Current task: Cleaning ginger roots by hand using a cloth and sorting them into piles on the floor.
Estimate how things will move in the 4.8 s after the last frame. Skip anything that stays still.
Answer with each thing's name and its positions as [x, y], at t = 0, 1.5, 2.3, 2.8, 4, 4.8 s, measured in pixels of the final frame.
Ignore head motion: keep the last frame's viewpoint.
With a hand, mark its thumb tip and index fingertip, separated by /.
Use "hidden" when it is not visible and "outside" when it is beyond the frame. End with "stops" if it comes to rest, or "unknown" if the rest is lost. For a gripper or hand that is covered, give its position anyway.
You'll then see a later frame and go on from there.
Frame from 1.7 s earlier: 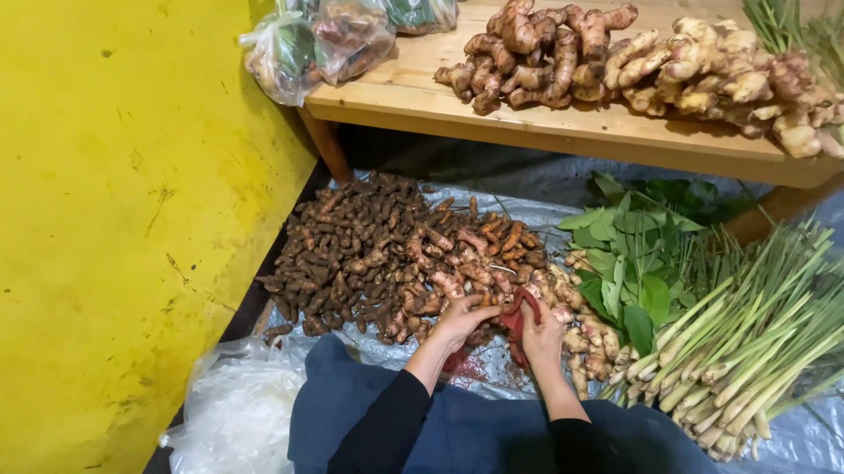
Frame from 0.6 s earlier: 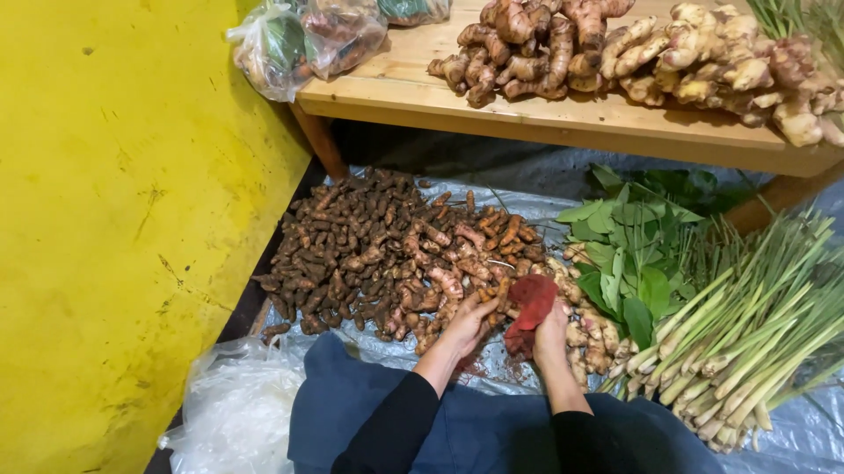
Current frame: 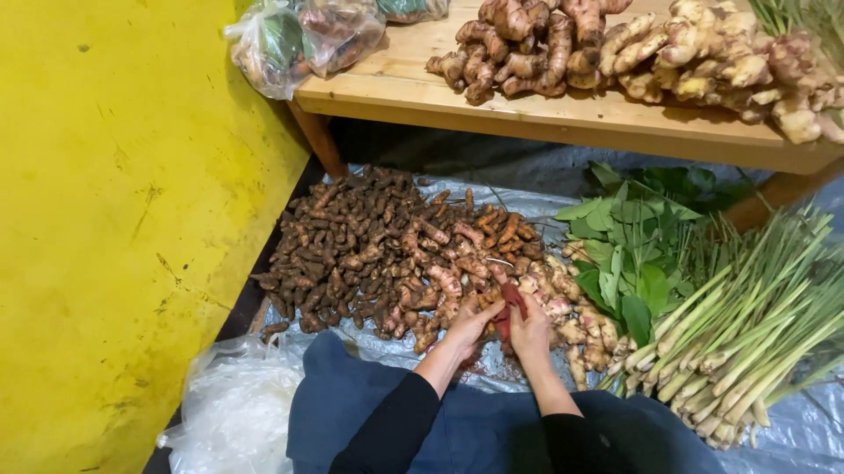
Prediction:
red cloth: [509, 311] [536, 309] [512, 304] [540, 309] [507, 312] [489, 319]
small turmeric piece: [488, 300] [501, 232] [464, 317] [468, 330] hidden hidden
branched orange turmeric root: hidden hidden hidden [513, 319] [482, 337] [471, 336]
left hand: [503, 302]/[495, 301] [519, 232]/[500, 227] [498, 329]/[478, 309] [498, 335]/[484, 323] [502, 344]/[498, 331] [472, 313]/[471, 304]
right hand: [512, 308]/[508, 297] [547, 293]/[553, 285] [501, 310]/[513, 290] [536, 312]/[538, 303] [507, 328]/[506, 306] [496, 340]/[489, 321]

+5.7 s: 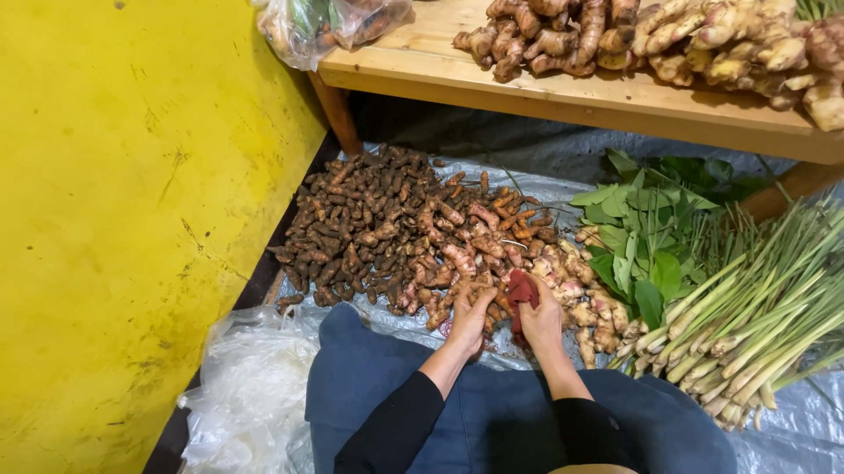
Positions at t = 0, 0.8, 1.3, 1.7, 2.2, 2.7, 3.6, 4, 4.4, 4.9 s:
red cloth: [522, 295] [528, 297] [529, 302] [531, 289] [530, 284] [544, 301] [533, 290] [543, 294] [531, 292] [520, 298]
branched orange turmeric root: [494, 303] [498, 298] [505, 293] [498, 290] [505, 287] [517, 285] [510, 282] [517, 281] [510, 276] [503, 271]
left hand: [494, 287]/[488, 287] [505, 296]/[494, 289] [508, 297]/[500, 281] [496, 285]/[498, 295] [502, 292]/[506, 287] [503, 297]/[507, 287] [502, 290]/[509, 281] [507, 297]/[512, 294] [508, 299]/[509, 312] [509, 301]/[508, 307]
right hand: [519, 290]/[524, 274] [529, 286]/[530, 276] [537, 277]/[525, 279] [532, 287]/[527, 275] [520, 293]/[533, 259] [566, 271]/[542, 286] [529, 285]/[535, 272] [561, 271]/[546, 268] [541, 280]/[538, 277] [514, 288]/[517, 288]

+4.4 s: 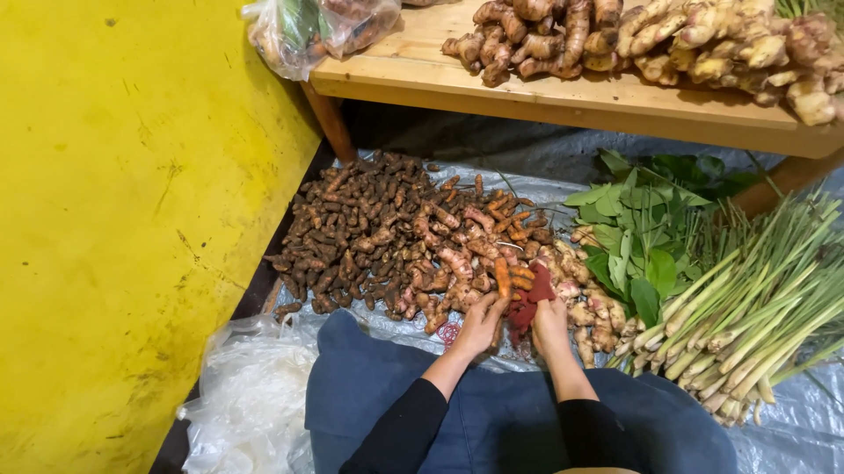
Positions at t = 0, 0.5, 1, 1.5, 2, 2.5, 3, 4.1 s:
red cloth: [531, 295] [521, 301] [533, 301] [544, 289] [532, 299] [519, 302] [502, 312] [519, 317]
branched orange turmeric root: [510, 279] [504, 274] [503, 273] [519, 294] [502, 295] [491, 305] [477, 293] [494, 289]
left hand: [509, 302]/[510, 315] [510, 304]/[509, 310] [508, 304]/[509, 310] [498, 295]/[506, 299] [486, 291]/[483, 283] [483, 286]/[488, 289] [466, 275]/[472, 276] [493, 299]/[489, 288]
right hand: [542, 283]/[539, 280] [515, 291]/[517, 291] [545, 286]/[542, 281] [542, 281]/[535, 286] [529, 284]/[528, 277] [514, 292]/[511, 293] [493, 310]/[490, 301] [519, 305]/[517, 296]

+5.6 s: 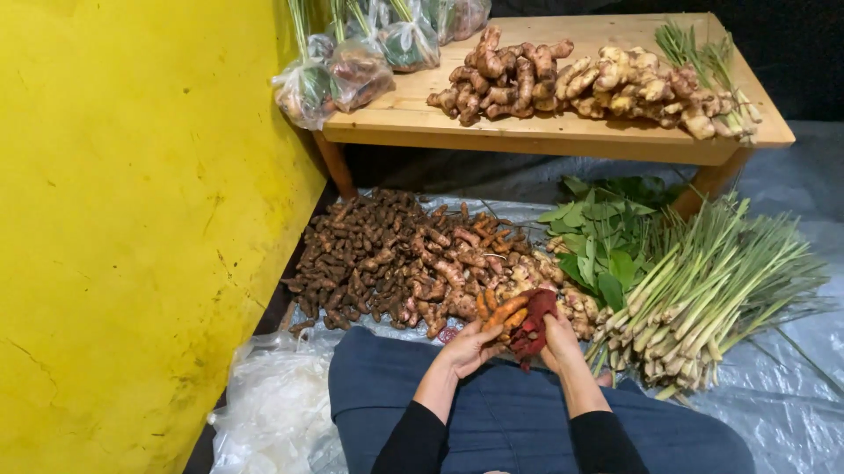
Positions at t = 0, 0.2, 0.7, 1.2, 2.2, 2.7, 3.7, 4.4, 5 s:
red cloth: [533, 323] [536, 313] [520, 281] [500, 256] [491, 226] [483, 233] [474, 297] stops
branched orange turmeric root: [502, 313] [498, 304] [486, 290] [471, 264] [463, 240] [442, 229] [433, 87] [442, 87] [442, 85]
left hand: [503, 325]/[505, 310] [500, 315]/[502, 301] [489, 306]/[487, 295] [472, 275]/[482, 269] [463, 254]/[465, 243] [450, 246]/[444, 241] [449, 90]/[432, 103] [443, 94]/[433, 94] [452, 136]/[444, 130]
right hand: [541, 309]/[538, 299] [529, 292]/[533, 294] [525, 269]/[516, 276] [496, 264]/[495, 247] [491, 219]/[488, 217] [490, 225]/[486, 224] [467, 192]/[468, 178] [470, 194]/[470, 183] [500, 240]/[496, 233]

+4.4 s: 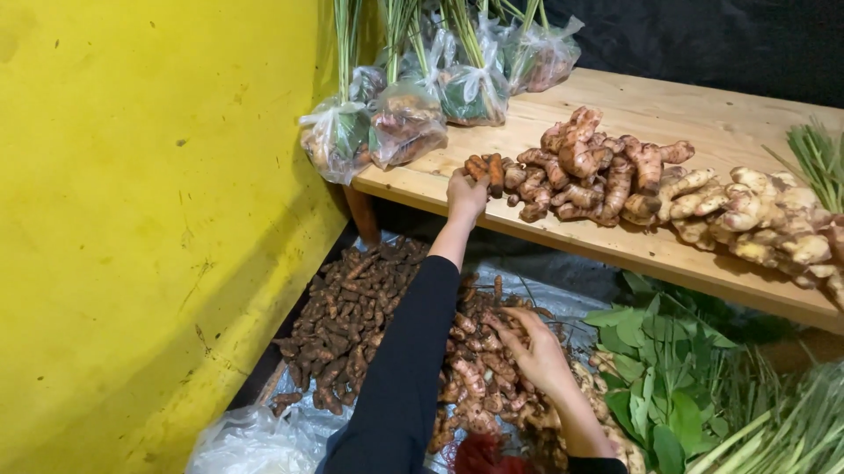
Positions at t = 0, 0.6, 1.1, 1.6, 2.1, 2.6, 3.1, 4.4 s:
red cloth: [485, 456] [485, 456] [497, 472] outside [578, 454] [584, 432] [568, 453] outside
slim orange turmeric piece: hidden hidden hidden hidden hidden [527, 330] [537, 449] [544, 473]
left hand: [485, 178]/[472, 172] [488, 243]/[479, 230] [490, 418]/[493, 410] [522, 353]/[517, 334] [517, 328]/[519, 318] [535, 342]/[523, 322] [561, 473]/[552, 439] [534, 469]/[535, 464]
right hand: [501, 333]/[504, 310] [531, 391]/[528, 378] outside/[508, 465] [592, 469]/[583, 453] [604, 449]/[588, 431] [570, 450]/[603, 428] [566, 440]/[574, 418] [580, 455]/[577, 441]

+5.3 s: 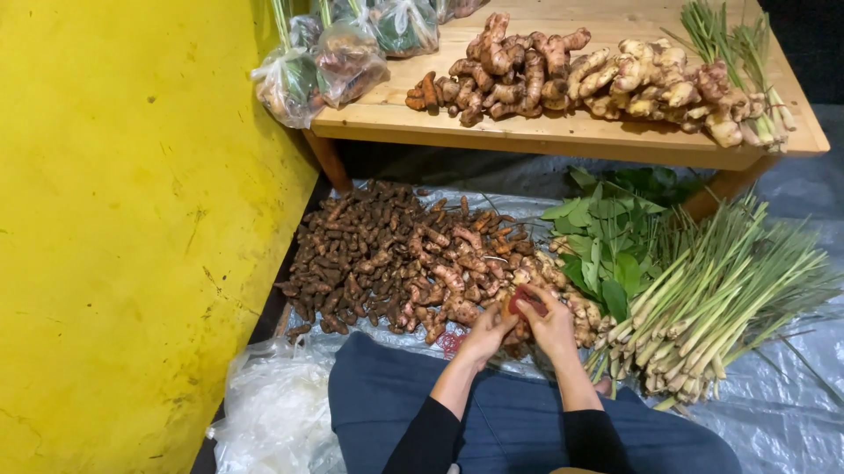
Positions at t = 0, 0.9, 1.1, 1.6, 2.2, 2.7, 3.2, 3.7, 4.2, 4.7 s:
red cloth: [527, 304] [523, 308] [531, 311] [519, 308] [521, 322] [534, 313] [535, 312] [535, 281] [509, 288] [511, 301]
brown turmeric piece: hidden hidden hidden hidden hidden hidden [507, 250] [509, 275] [485, 303] [485, 303]
left hand: [514, 317]/[510, 305] [504, 298]/[506, 291] [505, 297]/[509, 291] [501, 294]/[503, 286] [492, 278]/[506, 302] [509, 256]/[499, 242] [503, 259]/[501, 254] [518, 269]/[519, 264] [504, 300]/[497, 298] [505, 312]/[496, 300]
right hand: [511, 304]/[519, 287] [518, 304]/[526, 294] [534, 299]/[542, 288] [516, 304]/[524, 296] [519, 309]/[529, 302] [543, 303]/[549, 296] [545, 302]/[549, 295] [542, 270]/[545, 260] [505, 288]/[511, 281] [512, 287]/[510, 294]

